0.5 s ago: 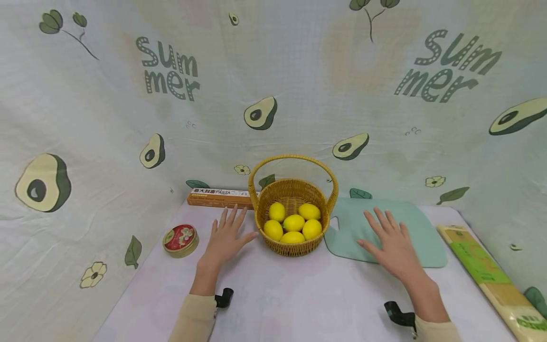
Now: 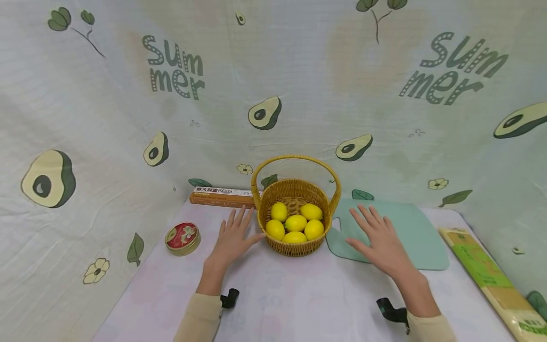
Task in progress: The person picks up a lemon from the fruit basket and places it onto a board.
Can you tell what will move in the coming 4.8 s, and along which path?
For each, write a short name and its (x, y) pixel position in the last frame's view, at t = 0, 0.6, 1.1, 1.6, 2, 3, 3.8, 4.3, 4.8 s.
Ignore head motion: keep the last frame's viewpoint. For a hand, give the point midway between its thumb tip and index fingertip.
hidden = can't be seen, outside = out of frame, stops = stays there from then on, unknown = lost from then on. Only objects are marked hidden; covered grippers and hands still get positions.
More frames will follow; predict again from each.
yellow lemon: (311, 212) (311, 212) (311, 212) (311, 212) (311, 212) (304, 210) (310, 207) (322, 214) (340, 224)
right hand: (352, 227) (328, 225) (318, 221) (309, 216) (307, 211) (304, 209) (310, 208) (322, 215) (340, 225)

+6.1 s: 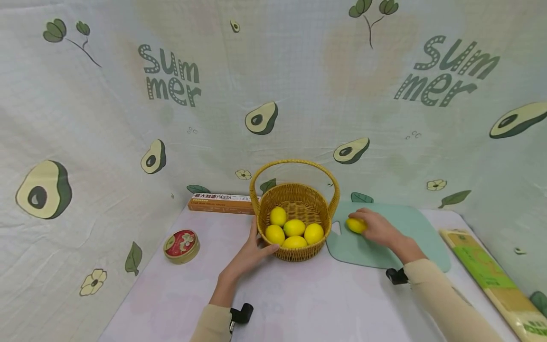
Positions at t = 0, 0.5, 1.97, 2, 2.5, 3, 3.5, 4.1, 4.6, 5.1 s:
yellow lemon: (356, 225) (353, 218) (352, 212) stops
right hand: (362, 225) (361, 217) (360, 211) (360, 211) (359, 214) (354, 217) (342, 225) (324, 229) (313, 231) (310, 236)

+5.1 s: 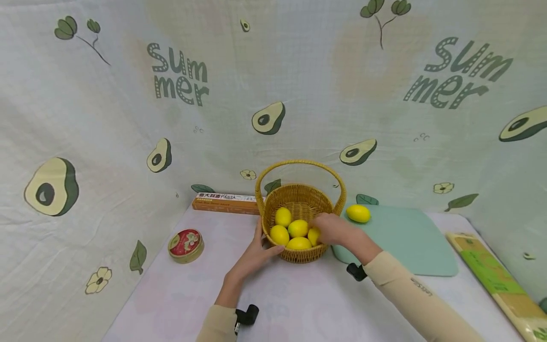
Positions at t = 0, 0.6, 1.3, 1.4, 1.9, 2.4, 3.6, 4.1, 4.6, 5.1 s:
yellow lemon: (315, 236) (312, 233) (315, 230) (316, 230) (325, 229) (336, 228) (377, 236) (381, 231) (381, 224) (384, 218)
right hand: (316, 238) (310, 234) (315, 231) (316, 231) (324, 231) (334, 232) (378, 239) (388, 233) (389, 224) (391, 219)

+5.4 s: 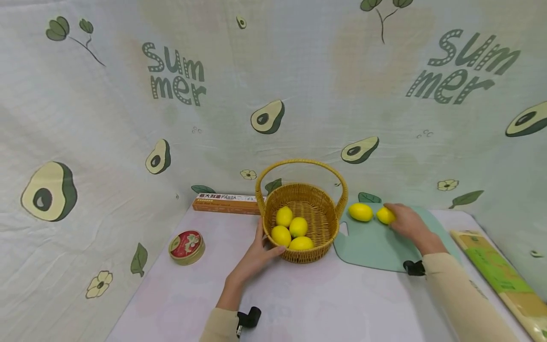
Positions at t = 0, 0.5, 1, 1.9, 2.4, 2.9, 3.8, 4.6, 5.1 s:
right hand: (395, 215) (394, 215) (394, 214) (377, 219) (355, 231) (334, 234) (308, 234) (300, 229) (303, 228)

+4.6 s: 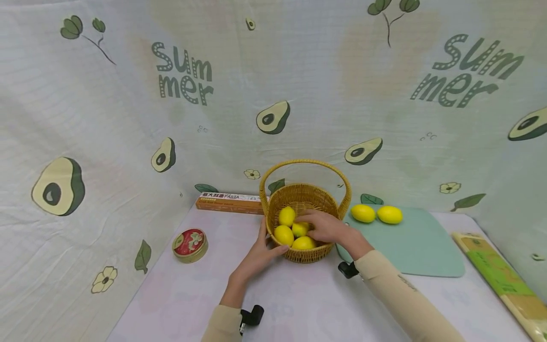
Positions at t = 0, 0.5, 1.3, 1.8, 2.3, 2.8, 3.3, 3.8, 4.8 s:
yellow lemon: (300, 229) (305, 229) (308, 229) (315, 229) (325, 229) (334, 230) (346, 231) (365, 238) (368, 230)
right hand: (304, 229) (306, 228) (308, 230) (315, 230) (327, 230) (335, 231) (347, 232) (367, 240) (374, 230)

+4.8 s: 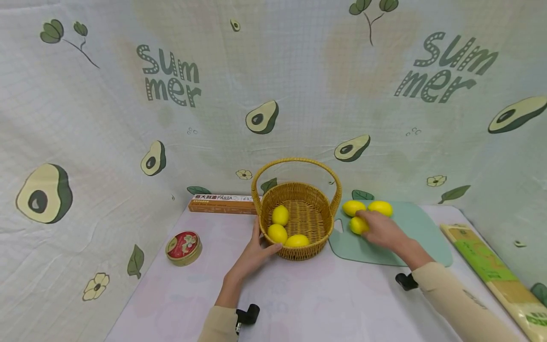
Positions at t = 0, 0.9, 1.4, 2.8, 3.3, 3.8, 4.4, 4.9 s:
right hand: (364, 225) (364, 224) (361, 223) (314, 228) (297, 236) (292, 239) (295, 237) (298, 235)

